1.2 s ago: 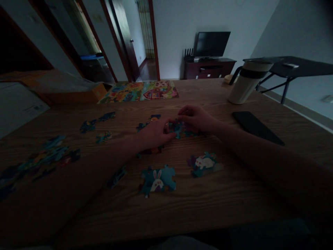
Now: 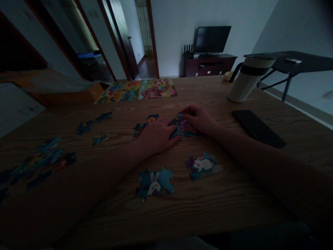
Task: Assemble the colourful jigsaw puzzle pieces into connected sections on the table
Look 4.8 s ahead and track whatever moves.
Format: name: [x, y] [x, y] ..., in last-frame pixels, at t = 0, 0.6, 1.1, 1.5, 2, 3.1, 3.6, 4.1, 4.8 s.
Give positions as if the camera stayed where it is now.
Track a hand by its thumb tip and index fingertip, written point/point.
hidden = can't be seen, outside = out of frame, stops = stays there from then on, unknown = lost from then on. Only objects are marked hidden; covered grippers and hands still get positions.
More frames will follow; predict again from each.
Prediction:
blue rabbit-face puzzle section: [155, 183] [155, 183] [155, 183] [155, 183] [155, 183] [155, 183] [155, 183] [158, 182] [161, 174]
white rabbit puzzle section with purple corner: [203, 165] [203, 165] [203, 165] [203, 165] [203, 165] [202, 160] [199, 156] stops
teal patterned puzzle piece: [175, 128] [176, 128] [175, 128] [176, 130] [178, 130] [175, 138] stops
left hand: [181, 137]/[175, 131] [181, 137]/[174, 132] [180, 138]/[179, 123] [183, 138]/[180, 131] [181, 138]/[180, 135] [154, 145]/[155, 141] [155, 147]/[155, 143] [146, 192]/[146, 166] [154, 188]/[160, 158]
right hand: [182, 116]/[181, 115] [181, 116]/[180, 116] [182, 117]/[180, 116] [181, 117]/[180, 116] [182, 117]/[180, 116] [216, 171]/[214, 148] [212, 165]/[209, 146] [212, 166]/[211, 148] [214, 167]/[212, 150]

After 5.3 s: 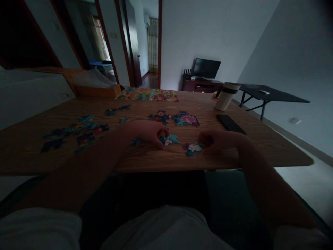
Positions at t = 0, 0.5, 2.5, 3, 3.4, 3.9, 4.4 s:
white rabbit puzzle section with purple corner: [194, 148] [184, 161] [202, 140] stops
left hand: [164, 150]/[167, 137] [168, 149]/[170, 137] [96, 125]/[98, 122] unknown
right hand: [205, 155]/[204, 146] [196, 166]/[191, 157] [212, 141]/[210, 137] [182, 145]/[177, 136] [180, 143]/[176, 136] [181, 144]/[178, 136] [185, 146]/[179, 139]

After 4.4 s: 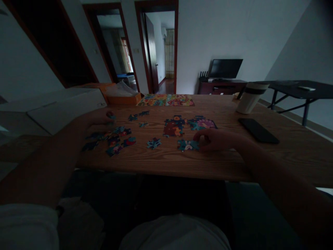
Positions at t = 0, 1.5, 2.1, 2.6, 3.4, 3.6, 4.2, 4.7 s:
light teal puzzle piece: [113, 118] [196, 135] [202, 134] [211, 135] [219, 138] stops
left hand: [116, 120]/[117, 117] [191, 130]/[191, 127] [197, 128]/[197, 126] [207, 131]/[208, 129] [213, 146]/[213, 143] [213, 147]/[212, 145] [214, 148]/[215, 142] [214, 149]/[215, 142]
right hand: [201, 151]/[195, 143] [218, 129]/[224, 133] [212, 132]/[214, 133] [214, 135]/[214, 136] [219, 137]/[219, 135] [218, 137]/[218, 135] [215, 137]/[217, 136] [215, 136]/[217, 135]

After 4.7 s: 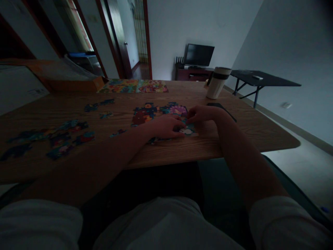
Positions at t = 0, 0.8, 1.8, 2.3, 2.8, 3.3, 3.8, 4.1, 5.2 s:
blue rabbit-face puzzle section: hidden hidden [161, 135] [163, 135] [165, 133] [168, 132] [169, 131] [172, 132] [168, 132]
white rabbit puzzle section with purple corner: [188, 132] [188, 132] [186, 131] [185, 134] [184, 135] [184, 136] [183, 136] [180, 138] [179, 139]
light teal puzzle piece: [188, 125] [188, 125] [187, 124] [186, 125] [185, 126] [185, 127] [184, 128] [182, 129] [182, 129]
left hand: [185, 136]/[186, 129] [186, 138]/[187, 130] [160, 143]/[165, 133] [159, 141]/[164, 130] [165, 140]/[170, 128] [170, 138]/[174, 127] [172, 136]/[173, 124] [173, 127]/[172, 121] [168, 134]/[173, 133]
right hand: [187, 123]/[189, 122] [191, 127]/[190, 122] [191, 138]/[186, 122] [191, 140]/[185, 124] [190, 141]/[183, 126] [190, 141]/[183, 127] [189, 142]/[182, 129] [187, 143]/[180, 130] [185, 144]/[180, 130]

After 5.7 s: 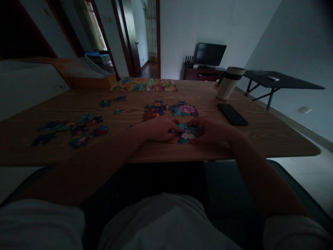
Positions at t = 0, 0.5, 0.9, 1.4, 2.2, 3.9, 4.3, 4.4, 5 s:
blue rabbit-face puzzle section: [176, 130] [177, 129] [177, 128] [176, 129] [182, 125] stops
white rabbit puzzle section with purple corner: [187, 138] [187, 137] [188, 137] [190, 136] [193, 134] stops
light teal puzzle piece: [190, 129] [191, 129] [191, 128] [192, 128] [194, 125] stops
orange and navy puzzle piece: hidden hidden hidden hidden [37, 127] hidden [33, 124] [33, 124] [48, 126]
left hand: [175, 134]/[184, 134] [167, 133]/[178, 133] [172, 133]/[179, 131] [170, 133]/[179, 128] [128, 149]/[136, 144] unknown
right hand: [192, 142]/[187, 127] [193, 143]/[188, 127] [197, 143]/[191, 126] [199, 141]/[193, 124] [200, 139]/[195, 123] [201, 136]/[197, 121] stops

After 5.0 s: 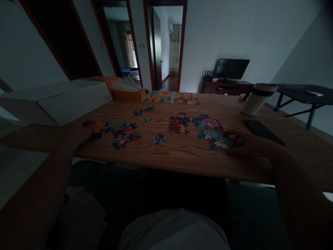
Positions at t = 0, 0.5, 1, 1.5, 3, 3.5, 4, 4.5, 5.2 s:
left hand: [93, 126]/[92, 124] [93, 126]/[95, 124] [98, 123]/[96, 124] [99, 125]/[97, 125] [112, 120]/[112, 119] [112, 125]/[112, 125] [118, 127]/[117, 127] [117, 127]/[117, 126] [113, 125]/[117, 125]

